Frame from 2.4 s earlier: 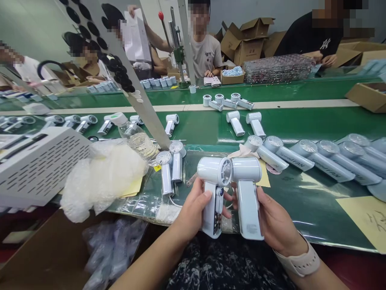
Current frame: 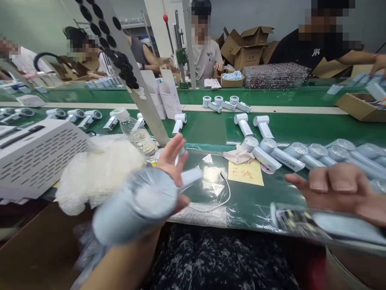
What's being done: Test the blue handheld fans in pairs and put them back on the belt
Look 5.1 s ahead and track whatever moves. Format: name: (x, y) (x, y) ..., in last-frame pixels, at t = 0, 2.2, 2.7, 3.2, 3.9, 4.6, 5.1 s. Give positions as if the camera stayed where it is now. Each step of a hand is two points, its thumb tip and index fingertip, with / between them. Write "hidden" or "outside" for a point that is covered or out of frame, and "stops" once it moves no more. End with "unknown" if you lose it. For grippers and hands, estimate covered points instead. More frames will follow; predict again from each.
light blue handheld fan: (138, 205) (218, 195) (204, 206) (184, 220) (209, 200) stops
light blue handheld fan: (243, 123) (194, 153) (199, 155) stops
light blue handheld fan: (263, 126) (205, 142) (213, 148) stops
thin metal blade: (192, 176) (192, 176) (190, 177) (188, 179) (217, 200) (222, 199) (224, 199)
left hand: (197, 187)/(178, 181) (201, 233)/(221, 210) unknown
right hand: (359, 219)/(328, 196) (203, 160)/(208, 157) (187, 176)/(185, 181) (190, 176)/(189, 181) (216, 200)/(222, 193) (216, 202)/(225, 223) (219, 201)/(229, 221)

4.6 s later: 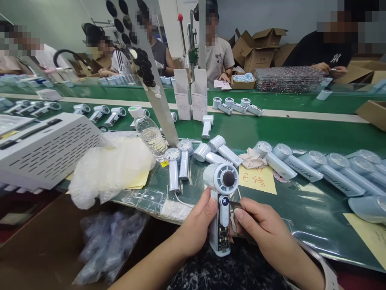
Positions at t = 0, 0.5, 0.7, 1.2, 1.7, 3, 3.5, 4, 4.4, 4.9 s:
light blue handheld fan: (221, 207) (223, 208) (224, 209) (228, 209) (226, 213) (228, 214) (225, 215) (183, 189) (188, 198) (221, 203)
thin metal blade: (235, 205) (237, 205) (238, 205) (238, 205) (239, 216) (234, 227) (237, 214) (213, 182) (213, 180) (214, 178)
left hand: (216, 197)/(225, 191) (219, 196)/(228, 195) (220, 195)/(231, 199) (223, 194)/(235, 204) (223, 200)/(232, 205) (225, 213)/(237, 200) (222, 199)/(242, 212) (179, 189)/(193, 181) (192, 204)/(193, 193) (213, 202)/(222, 191)
right hand: (232, 208)/(240, 232) (234, 207)/(244, 230) (236, 208)/(247, 230) (238, 208)/(250, 230) (236, 220)/(248, 240) (239, 231)/(235, 248) (235, 218)/(239, 239) (216, 175)/(216, 168) (233, 196)/(231, 199) (216, 234)/(214, 203)

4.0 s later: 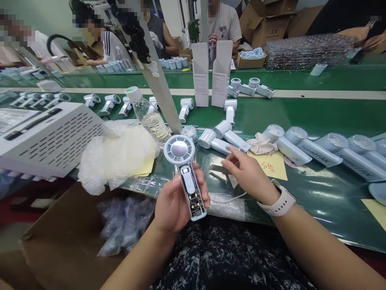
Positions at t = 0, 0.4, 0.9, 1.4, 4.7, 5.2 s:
light blue handheld fan: (187, 176) (193, 184) (227, 189) (304, 176) stops
left hand: (183, 175)/(197, 167) (197, 191)/(198, 179) (220, 188)/(228, 178) (267, 274)/(282, 272) unknown
right hand: (222, 161)/(221, 154) (240, 182)/(237, 185) (223, 219)/(220, 189) (302, 188)/(291, 179) (304, 191)/(296, 186) (305, 190)/(296, 187)

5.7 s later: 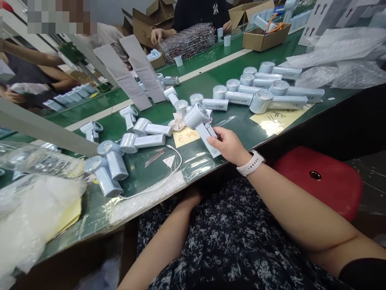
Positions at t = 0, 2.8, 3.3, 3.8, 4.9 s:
light blue handheld fan: (172, 97) (172, 91) (136, 79) (169, 88) (15, 128)
light blue handheld fan: (128, 116) (128, 116) (128, 116) (129, 91) (91, 162)
white charging cable: (163, 181) (163, 181) (163, 181) (163, 181) (143, 209)
right hand: (207, 138)/(207, 139) (179, 108)/(179, 105) (162, 104)/(165, 111) (186, 122)/(187, 122) (140, 180)/(149, 178)

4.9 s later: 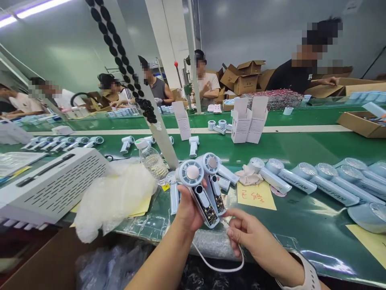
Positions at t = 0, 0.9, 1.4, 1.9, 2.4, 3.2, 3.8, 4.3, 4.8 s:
light blue handheld fan: (213, 182) (210, 186) (212, 190) (216, 191) (255, 204) (249, 214) (253, 218) (253, 217) (256, 222)
light blue handheld fan: (198, 192) (193, 199) (197, 208) (201, 210) (203, 208) (214, 210) (214, 214) (215, 214) (221, 218)
white charging cable: (223, 270) (217, 265) (218, 277) (187, 222) stops
left hand: (181, 187)/(206, 188) (173, 190)/(202, 197) (176, 204)/(206, 206) (205, 208)/(211, 196) (209, 223)/(216, 207) (227, 225)/(224, 206) (225, 218)/(224, 209) (227, 217)/(226, 208) (218, 206)/(221, 205)
right hand: (221, 229)/(221, 225) (219, 227)/(220, 248) (226, 223)/(225, 246) (240, 209)/(237, 189) (253, 204)/(241, 201) (248, 224)/(239, 220) (251, 220)/(241, 221) (251, 215)/(241, 217) (262, 209)/(243, 213)

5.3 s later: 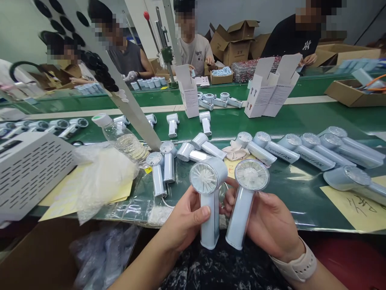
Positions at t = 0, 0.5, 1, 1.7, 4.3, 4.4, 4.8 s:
light blue handheld fan: (245, 200) (252, 203) (248, 200) (247, 203) (263, 199) (258, 182) (311, 176)
light blue handheld fan: (209, 200) (212, 203) (217, 199) (218, 201) hidden (242, 198) (342, 173)
left hand: (213, 208)/(214, 187) (209, 199)/(218, 191) (216, 205)/(216, 186) (216, 205)/(216, 190) unknown
right hand: (255, 186)/(231, 183) (260, 185)/(239, 192) (254, 186)/(242, 183) (246, 188)/(239, 184) (251, 214)/(258, 180) (260, 203)/(262, 162) (309, 184)/(323, 162)

